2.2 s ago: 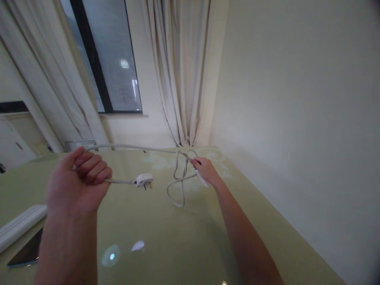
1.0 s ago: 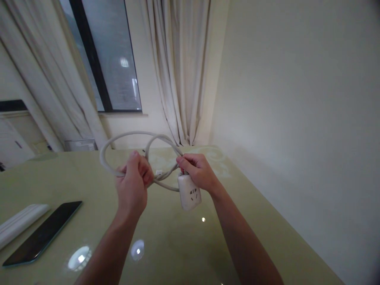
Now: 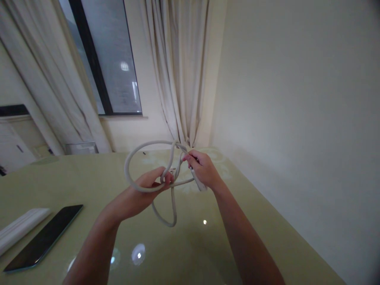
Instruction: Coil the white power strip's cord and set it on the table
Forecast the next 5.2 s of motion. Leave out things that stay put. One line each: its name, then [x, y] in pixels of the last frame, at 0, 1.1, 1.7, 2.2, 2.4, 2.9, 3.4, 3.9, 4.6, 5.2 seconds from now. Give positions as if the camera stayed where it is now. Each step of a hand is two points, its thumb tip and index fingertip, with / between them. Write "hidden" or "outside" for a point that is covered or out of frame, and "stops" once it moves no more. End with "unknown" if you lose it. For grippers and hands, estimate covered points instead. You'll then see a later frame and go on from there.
white power strip with cord: [199, 180] [205, 177] [199, 179] [202, 181] [202, 182] [196, 185] [204, 175] [206, 171] [216, 161] [245, 175]
left hand: [172, 183]/[171, 184] [131, 152]/[132, 162] [118, 160]/[112, 164] [98, 150]/[101, 150] [101, 152]/[96, 159] [89, 149]/[110, 163] [177, 200]/[175, 178] [175, 180]/[175, 179] [135, 204]/[125, 201] [132, 229]/[131, 238]
right hand: [187, 155]/[183, 162] [199, 151]/[194, 154] [193, 152]/[190, 151] [197, 153]/[192, 149] [196, 156]/[191, 152] [193, 152]/[189, 148] [206, 145]/[203, 143] [210, 144]/[207, 141] [220, 160]/[214, 157] [243, 163]/[236, 163]

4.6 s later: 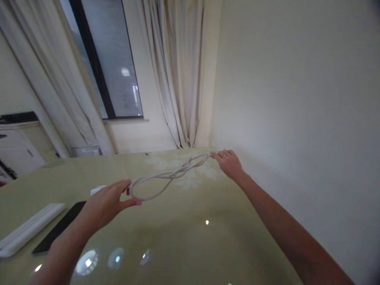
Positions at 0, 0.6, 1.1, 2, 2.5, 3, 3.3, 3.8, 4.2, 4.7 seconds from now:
white power strip with cord: [211, 157] [233, 166] [226, 185] [204, 172] [215, 195] [166, 203] [158, 201] [137, 180] stops
left hand: [141, 196]/[131, 195] [139, 214]/[138, 224] [141, 212]/[147, 211] [140, 228]/[131, 252] [145, 196]/[146, 198] [148, 191]/[148, 197] [145, 196]/[144, 206] [139, 195]/[140, 193] [157, 199]/[156, 201] [172, 214]/[171, 221]
right hand: [217, 157]/[211, 155] [236, 159]/[231, 159] [209, 156]/[206, 157] [204, 166]/[202, 166] [197, 169]/[198, 175] [167, 190]/[171, 181] [152, 201]/[163, 182] [137, 178]/[146, 169] [168, 200]/[167, 196] [172, 204]/[172, 207]

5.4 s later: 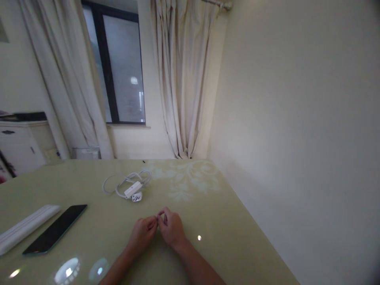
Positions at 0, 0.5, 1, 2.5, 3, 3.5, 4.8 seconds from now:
white power strip with cord: [133, 189] [133, 189] [133, 189] [134, 191] [148, 209] [154, 212] [154, 204]
left hand: [157, 222]/[149, 230] [155, 220]/[148, 230] [155, 215]/[155, 229] [134, 195]/[126, 195] [144, 215]/[142, 211] [148, 221]/[147, 206] [145, 202]/[147, 207]
right hand: [158, 218]/[157, 217] [157, 219]/[155, 217] [160, 214]/[160, 220] [165, 213]/[162, 215] [171, 209]/[172, 199] [165, 209]/[167, 200] [160, 215]/[166, 225]

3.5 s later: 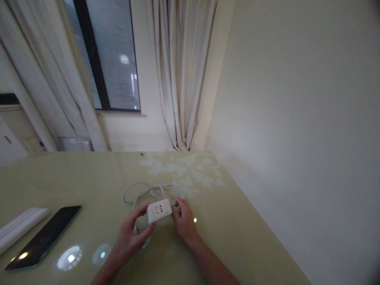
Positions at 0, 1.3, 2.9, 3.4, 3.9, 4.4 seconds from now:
white power strip with cord: [159, 211] [160, 204] [163, 208] [182, 185] [187, 182] [196, 182]
left hand: [154, 222]/[151, 205] [149, 202]/[151, 206] [173, 214]/[157, 198] [149, 180]/[144, 176] [163, 173]/[162, 167] [165, 181]/[167, 190]
right hand: [171, 207]/[172, 196] [166, 214]/[173, 223] [177, 198]/[179, 199] [189, 162]/[187, 161] [207, 158]/[205, 153] [218, 160]/[217, 156]

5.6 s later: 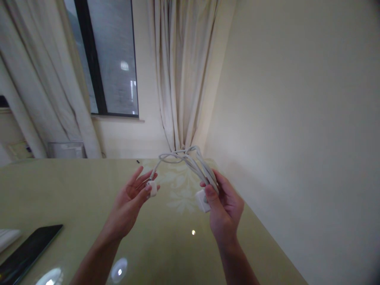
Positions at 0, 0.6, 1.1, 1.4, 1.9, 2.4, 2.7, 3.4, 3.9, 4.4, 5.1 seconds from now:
white power strip with cord: [203, 200] [204, 204] [197, 212] [192, 213] [192, 214] [210, 211] [206, 216] [202, 208] [205, 207] [215, 201] [199, 210]
left hand: [151, 184]/[145, 166] [150, 185]/[147, 168] [138, 177]/[141, 169] [142, 178]/[144, 180] [139, 177]/[150, 188] [159, 186]/[159, 181] [158, 184]/[153, 175] [124, 179]/[131, 178] [129, 178]/[127, 175] [120, 193]/[128, 181] [130, 178]/[137, 169]
right hand: [208, 185]/[209, 171] [209, 191]/[211, 175] [200, 206]/[196, 186] [190, 227]/[185, 200] [189, 228]/[183, 203] [213, 192]/[208, 177] [209, 197]/[203, 182] [228, 170]/[224, 172] [238, 169]/[235, 173] [249, 169]/[248, 175] [228, 170]/[225, 175]

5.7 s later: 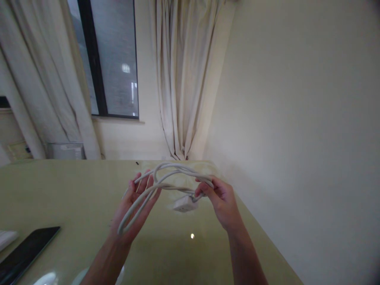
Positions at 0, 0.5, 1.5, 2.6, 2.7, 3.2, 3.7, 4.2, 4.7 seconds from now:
white power strip with cord: [185, 204] [165, 202] [159, 213] [150, 221] [151, 223] [128, 221] [150, 229] [148, 231] [147, 233]
left hand: [134, 182]/[137, 175] [143, 180]/[149, 184] [158, 185]/[162, 181] [150, 182]/[154, 178] [151, 182]/[155, 180] [154, 185]/[161, 182] [160, 186]/[164, 182] [154, 185]/[161, 185] [159, 186]/[158, 195]
right hand: [201, 182]/[196, 183] [184, 193]/[185, 194] [179, 189]/[177, 182] [180, 188]/[180, 193] [184, 187]/[183, 192] [181, 196]/[179, 189] [172, 192]/[174, 195] [170, 193]/[173, 196] [168, 202]/[163, 197]

